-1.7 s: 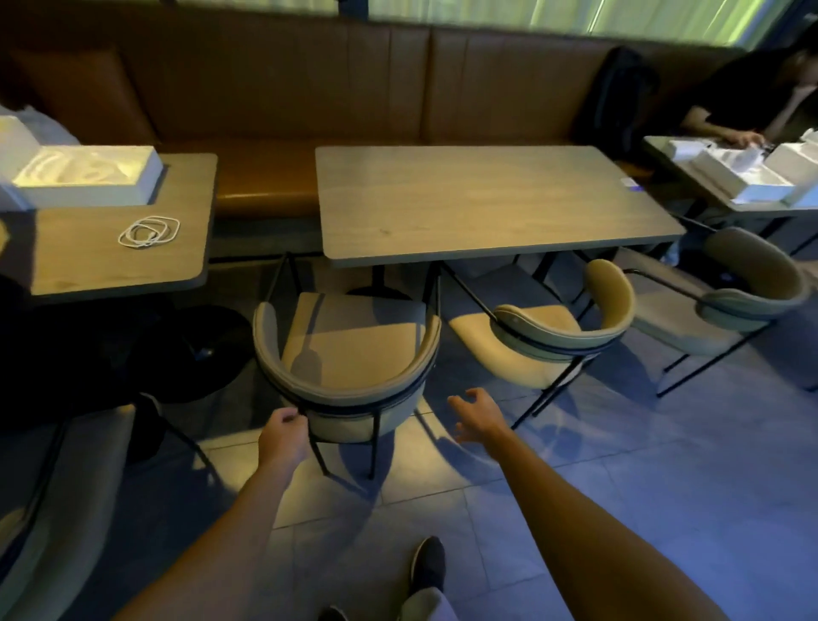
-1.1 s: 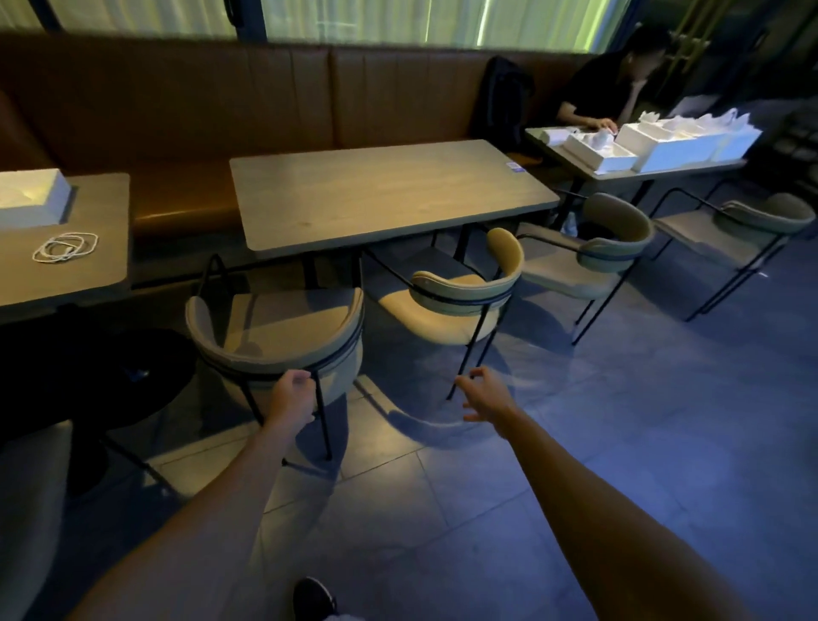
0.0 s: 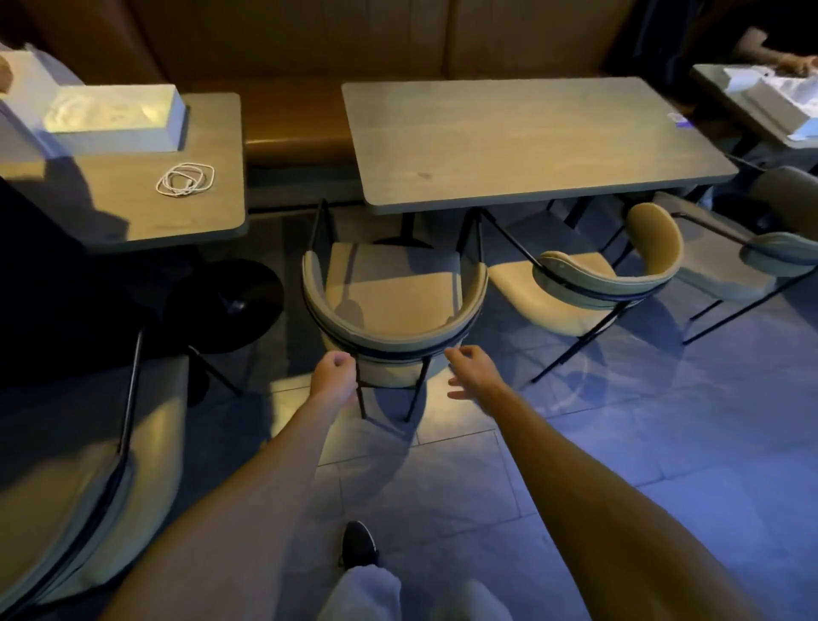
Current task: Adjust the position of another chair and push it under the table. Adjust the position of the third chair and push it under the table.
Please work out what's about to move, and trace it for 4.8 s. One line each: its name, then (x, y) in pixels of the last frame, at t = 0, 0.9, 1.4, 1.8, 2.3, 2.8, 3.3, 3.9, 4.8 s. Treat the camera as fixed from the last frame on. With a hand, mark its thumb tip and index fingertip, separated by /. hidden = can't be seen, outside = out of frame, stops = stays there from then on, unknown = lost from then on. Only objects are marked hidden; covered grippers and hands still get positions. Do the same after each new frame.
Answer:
beige padded chair with black metal frame: (392, 302) (398, 303) (404, 308) (421, 323) (429, 330) (429, 332) (430, 330) (430, 330) (426, 336)
left hand: (348, 359)/(354, 361) (364, 329)/(332, 331) (375, 340)/(339, 337) (416, 363)/(379, 360) (417, 368)/(379, 371) (417, 374)/(377, 369) (421, 373)/(383, 366) (419, 367)/(382, 369) (590, 338)/(575, 334)
right hand: (447, 350)/(454, 356) (427, 329)/(451, 337) (439, 338)/(455, 341) (473, 349)/(485, 352) (488, 358)/(498, 358) (490, 362)/(498, 361) (494, 358)/(503, 355) (491, 357)/(503, 355) (651, 330)/(647, 335)

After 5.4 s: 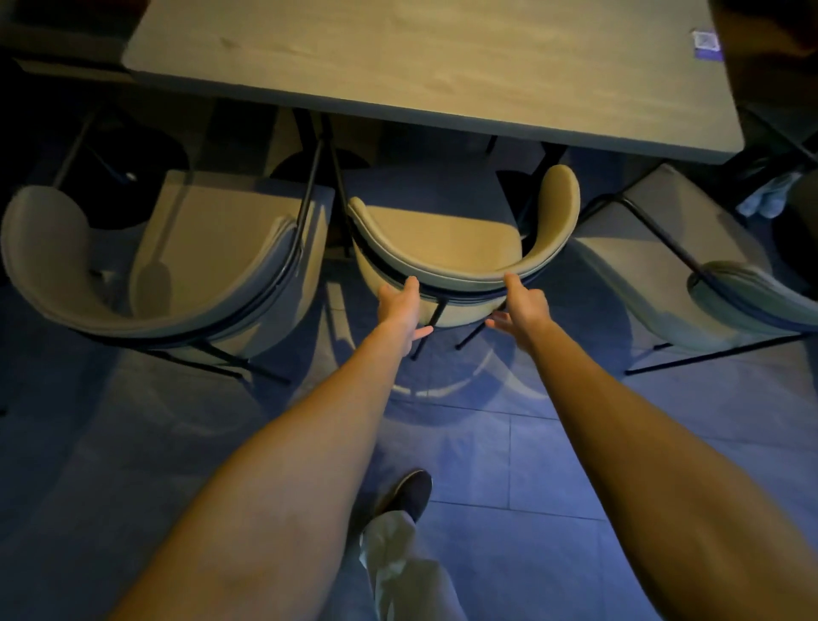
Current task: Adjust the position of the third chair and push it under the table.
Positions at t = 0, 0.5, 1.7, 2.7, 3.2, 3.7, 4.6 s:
beige padded chair with black metal frame: (447, 246) (445, 240) (446, 270) (448, 292) (452, 295) stops
left hand: (412, 277)/(389, 282) (442, 259)/(408, 270) (423, 305)/(383, 307) (402, 334)/(357, 321) (406, 333)/(362, 326) (416, 334)/(370, 328) (416, 335)/(372, 329)
right hand: (503, 274)/(512, 293) (503, 262)/(515, 276) (486, 324)/(491, 329) (465, 364)/(468, 368) (473, 367)/(477, 370) (482, 366)/(484, 367) (481, 364)/(487, 368)

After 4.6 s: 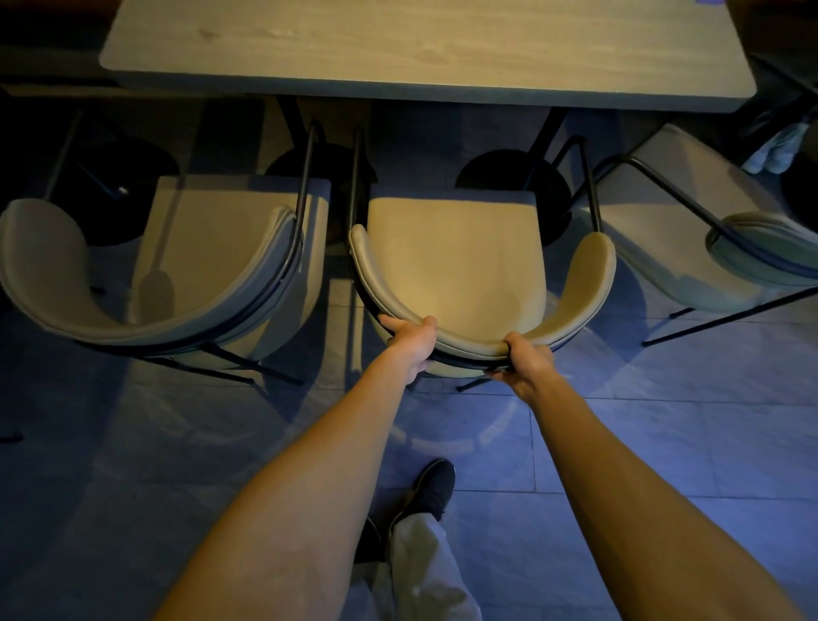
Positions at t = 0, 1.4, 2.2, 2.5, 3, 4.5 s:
beige padded chair with black metal frame: (465, 277) (461, 273) (447, 281) stops
left hand: (430, 317)/(382, 316) (455, 345)/(422, 337) (783, 338)/(779, 339) outside outside outside/(786, 291)
right hand: (500, 343)/(505, 346) (524, 340)/(543, 351) outside outside outside outside

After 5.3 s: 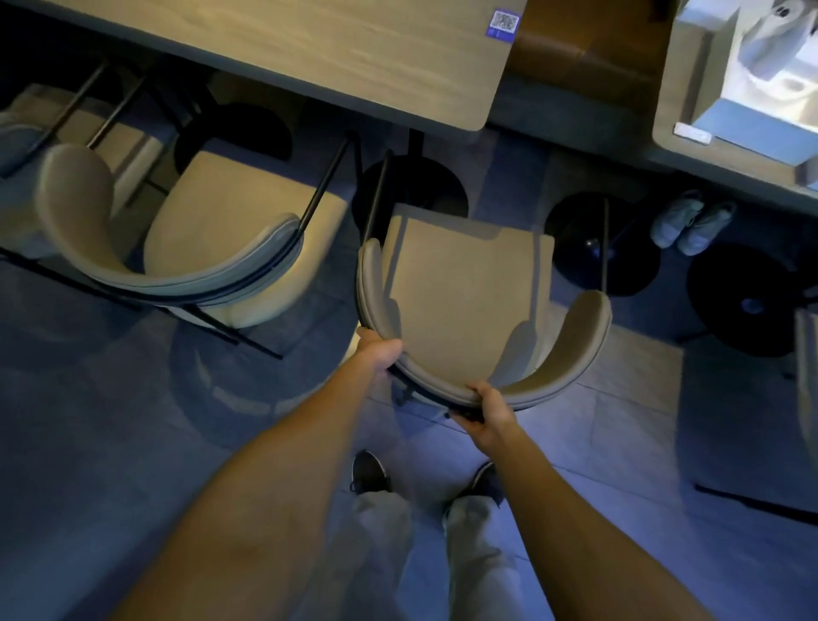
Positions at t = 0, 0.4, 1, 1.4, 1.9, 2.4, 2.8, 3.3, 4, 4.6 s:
beige padded chair with black metal frame: (470, 307) (465, 312) (461, 315) (460, 314) (457, 307) (458, 311) (458, 319) (450, 337) (439, 311) (453, 313)
left hand: (406, 352)/(373, 339) (400, 334)/(361, 329) (384, 342)/(361, 334) (380, 332)/(369, 324) (377, 319)/(368, 317) (377, 322)/(362, 316) (382, 345)/(367, 341) (332, 370)/(333, 368) (222, 295)/(221, 263) (238, 268)/(232, 268)
right hand: (465, 385)/(466, 390) (507, 386)/(511, 390) (493, 393)/(497, 393) (492, 394)/(497, 394) (486, 389)/(492, 390) (487, 390)/(493, 389) (493, 386)/(496, 396) (472, 394)/(471, 396) (342, 327)/(364, 321) (366, 321)/(369, 314)

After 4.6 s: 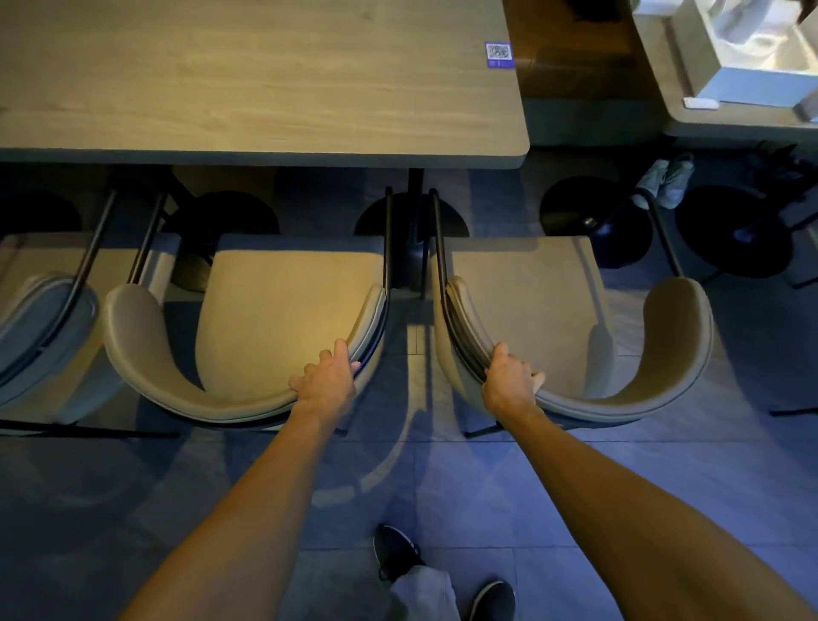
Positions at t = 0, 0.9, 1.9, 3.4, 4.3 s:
beige padded chair with black metal frame: (51, 320) (51, 320) (51, 320) (21, 331) (26, 325)
beige padded chair with black metal frame: (271, 333) (272, 330) (269, 355) (237, 334) (248, 333)
left hand: (354, 358)/(343, 361) (355, 357)/(344, 356) (228, 455)/(205, 439) outside outside
right hand: (499, 368)/(496, 359) (496, 368)/(493, 357) (358, 410)/(379, 376) (83, 381)/(120, 359) (163, 384)/(171, 369)

